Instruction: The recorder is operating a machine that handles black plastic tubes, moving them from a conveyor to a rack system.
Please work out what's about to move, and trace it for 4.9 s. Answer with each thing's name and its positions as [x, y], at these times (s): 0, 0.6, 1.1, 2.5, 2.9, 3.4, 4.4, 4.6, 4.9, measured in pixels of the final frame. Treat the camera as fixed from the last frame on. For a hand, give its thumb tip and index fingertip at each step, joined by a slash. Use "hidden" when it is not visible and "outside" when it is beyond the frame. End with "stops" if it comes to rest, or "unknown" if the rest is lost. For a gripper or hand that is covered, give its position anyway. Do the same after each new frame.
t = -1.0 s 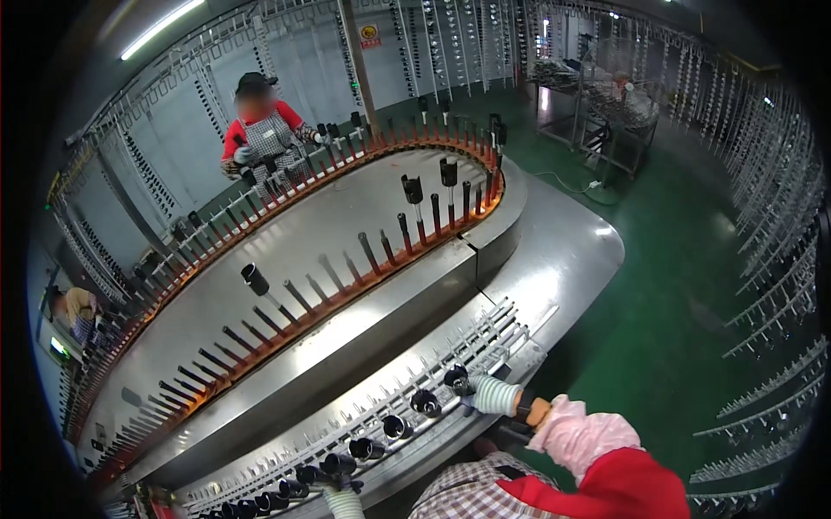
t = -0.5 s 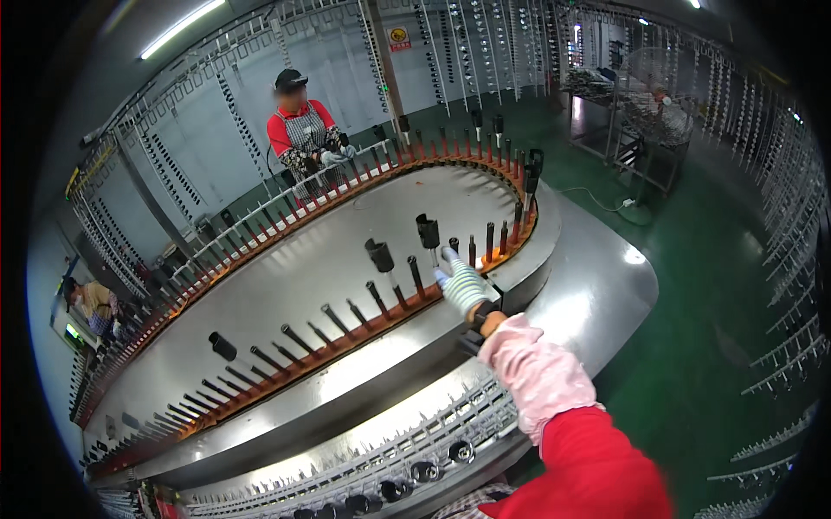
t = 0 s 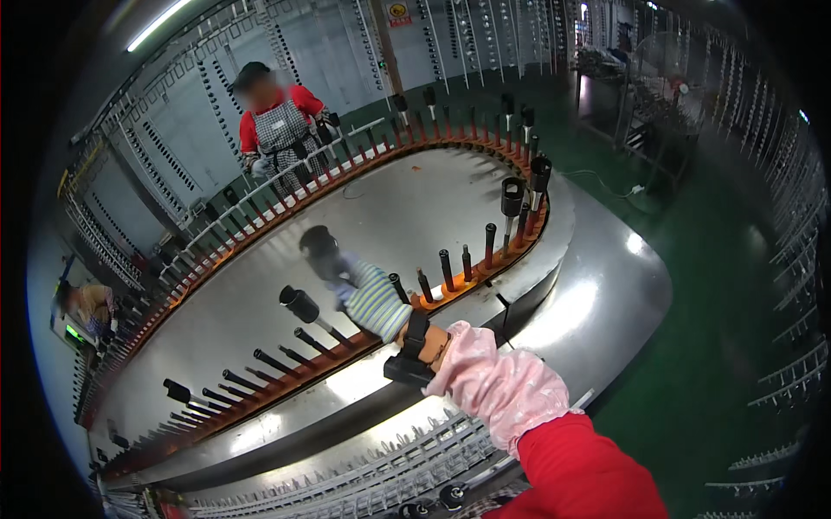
metal rack loaded with black tubes: [396, 510] outside [420, 491] [448, 481] [453, 433] [403, 496] [615, 366] [440, 55] hidden
black plastic tube: [451, 497] [451, 497] [451, 497] [451, 497] [451, 497] [544, 428] hidden hidden hidden
black plastic tube: [319, 249] [571, 204] [556, 328] [660, 333] [609, 376] [591, 359] hidden hidden hidden
black plastic tube: [539, 174] [539, 174] hidden [668, 302] [598, 344] [573, 393] hidden hidden hidden
left hand: outside outside [382, 509]/[379, 502] [412, 507]/[407, 504] [408, 470]/[408, 470] [391, 500]/[385, 498] unknown
right hand: [340, 280]/[338, 265] [531, 192]/[532, 189] [525, 322]/[516, 309] [629, 323]/[615, 316] [586, 352]/[575, 354] [575, 377]/[570, 365] [647, 391]/[654, 380] [616, 472]/[626, 455] outside/[665, 506]

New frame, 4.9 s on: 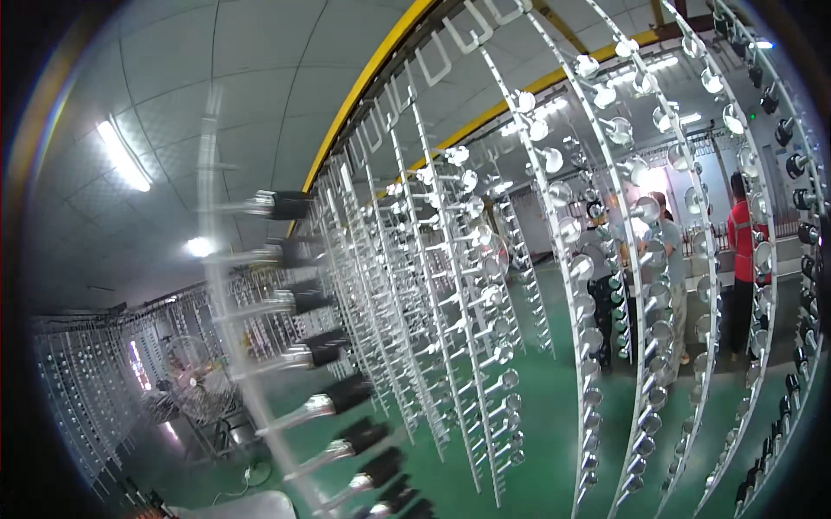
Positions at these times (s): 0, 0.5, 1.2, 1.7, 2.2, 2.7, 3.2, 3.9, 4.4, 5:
metal rack loaded with black tubes: [247, 383] [467, 326] [468, 287] [539, 417] hidden hidden hidden hidden hidden hidden
left hand: outside/[355, 516] [483, 355]/[483, 352] [482, 291]/[481, 288] [526, 373]/[508, 365] unknown
right hand: outside outside [498, 485]/[489, 487] [548, 479]/[545, 469] outside unknown

